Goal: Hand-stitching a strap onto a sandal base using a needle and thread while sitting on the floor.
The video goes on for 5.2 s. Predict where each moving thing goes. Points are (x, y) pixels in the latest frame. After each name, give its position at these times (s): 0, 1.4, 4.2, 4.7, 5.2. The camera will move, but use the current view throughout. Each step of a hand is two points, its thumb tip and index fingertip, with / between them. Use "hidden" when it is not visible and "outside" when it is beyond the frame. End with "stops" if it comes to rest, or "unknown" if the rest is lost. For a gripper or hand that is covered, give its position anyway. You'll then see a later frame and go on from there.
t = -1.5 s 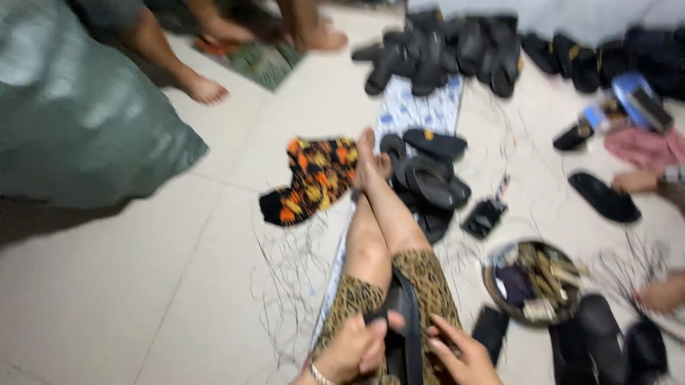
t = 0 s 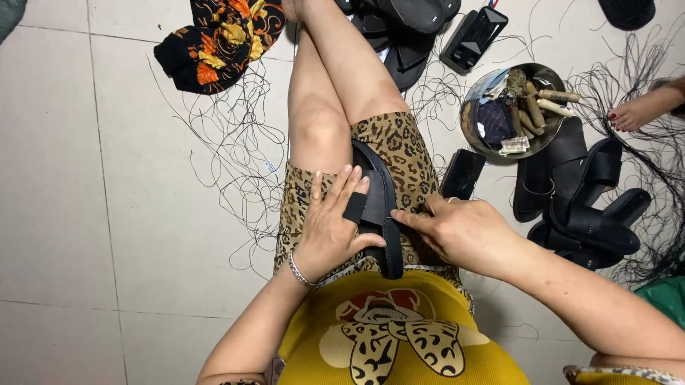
black slide sandal: (378, 209) (374, 193) hidden hidden hidden
wooden-handled stitching awl: (405, 219) hidden (404, 185) (449, 169) hidden
left hand: (388, 243)/(370, 178) (359, 224)/(359, 197) unknown
right hand: (423, 227)/(400, 216) (426, 231)/(396, 196) (403, 171)/(403, 194) (431, 165)/(421, 180) unknown

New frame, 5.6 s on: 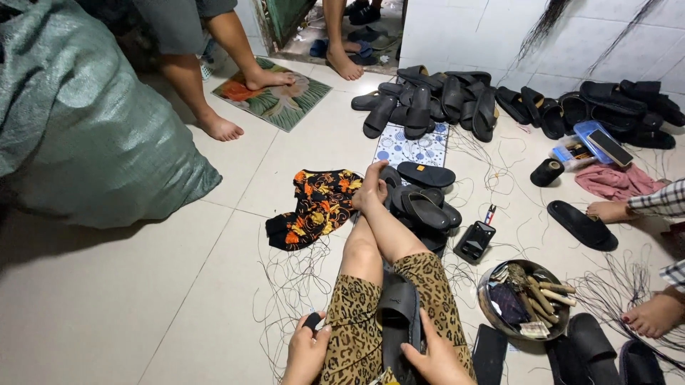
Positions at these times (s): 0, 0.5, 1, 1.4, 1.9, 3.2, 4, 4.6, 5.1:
black slide sandal: (400, 323) (404, 324) (406, 331) (403, 339) (403, 330) (401, 331) (399, 323) (400, 334) (401, 330)
wooden-handled stitching awl: hidden hidden hidden hidden (434, 337) (423, 330) (421, 320) (485, 343) (540, 335)
black stitching thread: (353, 322) (358, 324) (364, 316) hidden hidden hidden hidden hidden (374, 311)
left hand: (326, 326)/(326, 317) (340, 333)/(336, 325) (348, 315)/(335, 325) (352, 302)/(344, 290) (411, 359)/(400, 297) (398, 345)/(383, 312) (402, 341)/(394, 307) (376, 329)/(377, 315) (369, 324)/(372, 302)
right hand: (403, 343)/(423, 307) (407, 364)/(426, 319) (430, 373)/(418, 339) (427, 364)/(424, 336) (442, 350)/(430, 331) (417, 333)/(420, 328) (420, 330)/(419, 324) (475, 348)/(461, 326) (432, 351)/(428, 363)

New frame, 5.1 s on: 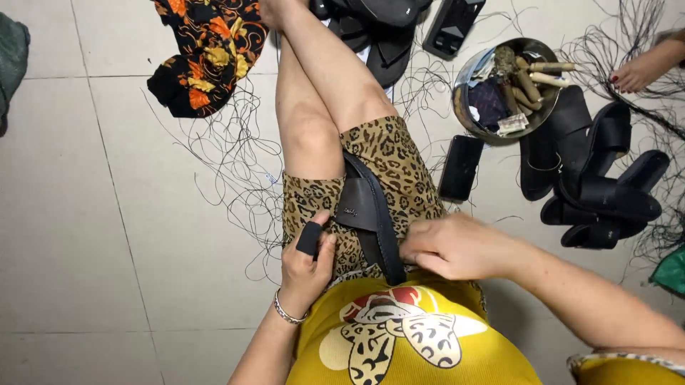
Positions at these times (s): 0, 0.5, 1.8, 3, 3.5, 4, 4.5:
wooden-handled stitching awl: (538, 180) (600, 147) (465, 205) hidden (401, 227) (414, 197) (399, 218)
black stitching thread: (333, 219) (306, 218) (347, 225) (294, 217) hidden hidden hidden
left hand: (331, 236)/(326, 211) (275, 229)/(271, 214) (351, 233)/(339, 216) (245, 231)/(243, 215) (382, 278)/(379, 236) (366, 266)/(348, 284) (360, 236)/(327, 193)
right hand: (412, 252)/(408, 259) (578, 133)/(577, 136) (422, 226)/(420, 223) (620, 138)/(620, 136) (397, 242)/(385, 221) (405, 186)/(405, 215) (418, 226)/(393, 210)

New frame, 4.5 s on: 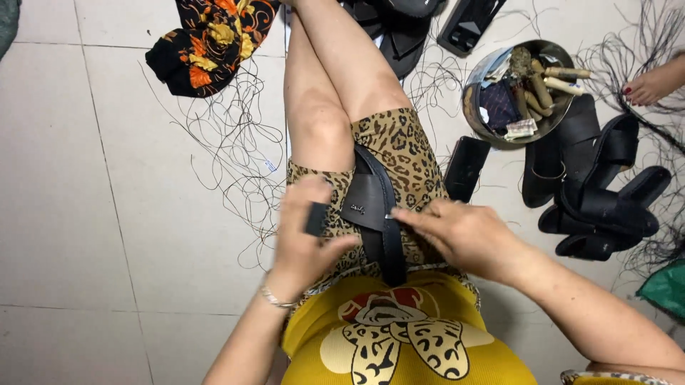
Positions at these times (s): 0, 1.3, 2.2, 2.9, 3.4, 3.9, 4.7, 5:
wooden-handled stitching awl: (405, 219) (395, 217) hidden (470, 238) (443, 218) (441, 206) (437, 184) (498, 181)
black stitching thread: hidden hidden hidden (330, 216) (328, 210) (294, 208) (308, 227) (315, 237)
left hand: (363, 235)/(333, 188) (376, 237)/(373, 229) (366, 236)/(365, 234) (316, 224)/(303, 198) (314, 225)/(309, 202) (240, 221)/(237, 209) (368, 259)/(351, 279) (282, 251)/(286, 246)
right hand: (425, 229)/(399, 210) (399, 216)/(392, 213) (400, 226)/(388, 221) (466, 240)/(457, 220) (426, 226)/(416, 222) outside (422, 178)/(421, 206) (491, 154)/(497, 127)

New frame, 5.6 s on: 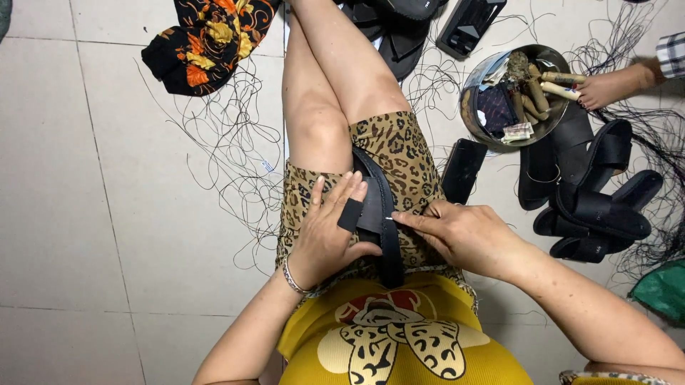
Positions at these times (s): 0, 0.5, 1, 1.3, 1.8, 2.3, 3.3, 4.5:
wooden-handled stitching awl: (405, 220) hidden hidden hidden (403, 214) (397, 209) (474, 200) hidden
black stitching thread: hidden hidden hidden hidden hidden hidden (323, 220) (316, 200)
left hand: (384, 255)/(366, 183) (392, 244)/(366, 173) (349, 246)/(344, 244) (364, 217)/(362, 203) (375, 237)/(368, 216) (374, 233)/(365, 204) (311, 227)/(291, 198) (290, 213)/(298, 196)
right hand: (423, 230)/(400, 215) (403, 221)/(400, 202) (396, 210)/(402, 198) (396, 210)/(392, 202) (402, 222)/(395, 208) (400, 217)/(394, 209) (443, 199)/(440, 184) (398, 214)/(397, 202)

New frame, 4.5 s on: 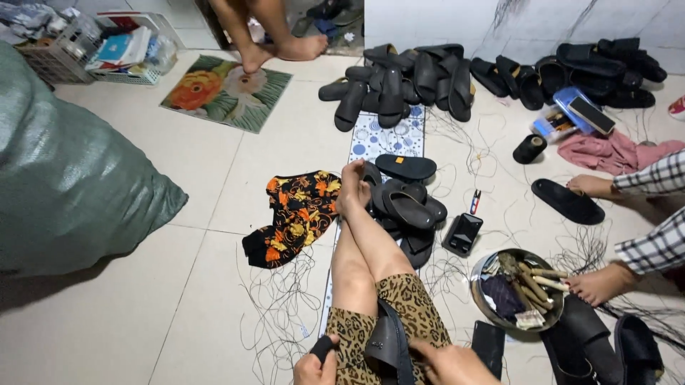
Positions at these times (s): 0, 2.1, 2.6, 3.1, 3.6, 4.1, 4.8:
black slide sandal: (390, 344) (390, 344) (390, 344) (398, 351) (399, 357) (393, 357) (396, 342)
wooden-handled stitching awl: hidden (500, 351) (463, 350) (423, 359) (415, 354) (407, 350) (472, 355)
left hand: (331, 353)/(338, 340) (268, 359)/(270, 359) (333, 363)/(328, 347) (407, 380)/(394, 326) (410, 376)/(394, 328) (384, 379)/(390, 379) (368, 368)/(353, 336)
right hand: (421, 371)/(420, 360) (503, 324)/(508, 310) (467, 350)/(453, 331) (440, 369)/(417, 357) (416, 362)/(411, 356) (406, 359)/(412, 352) (460, 361)/(446, 339)

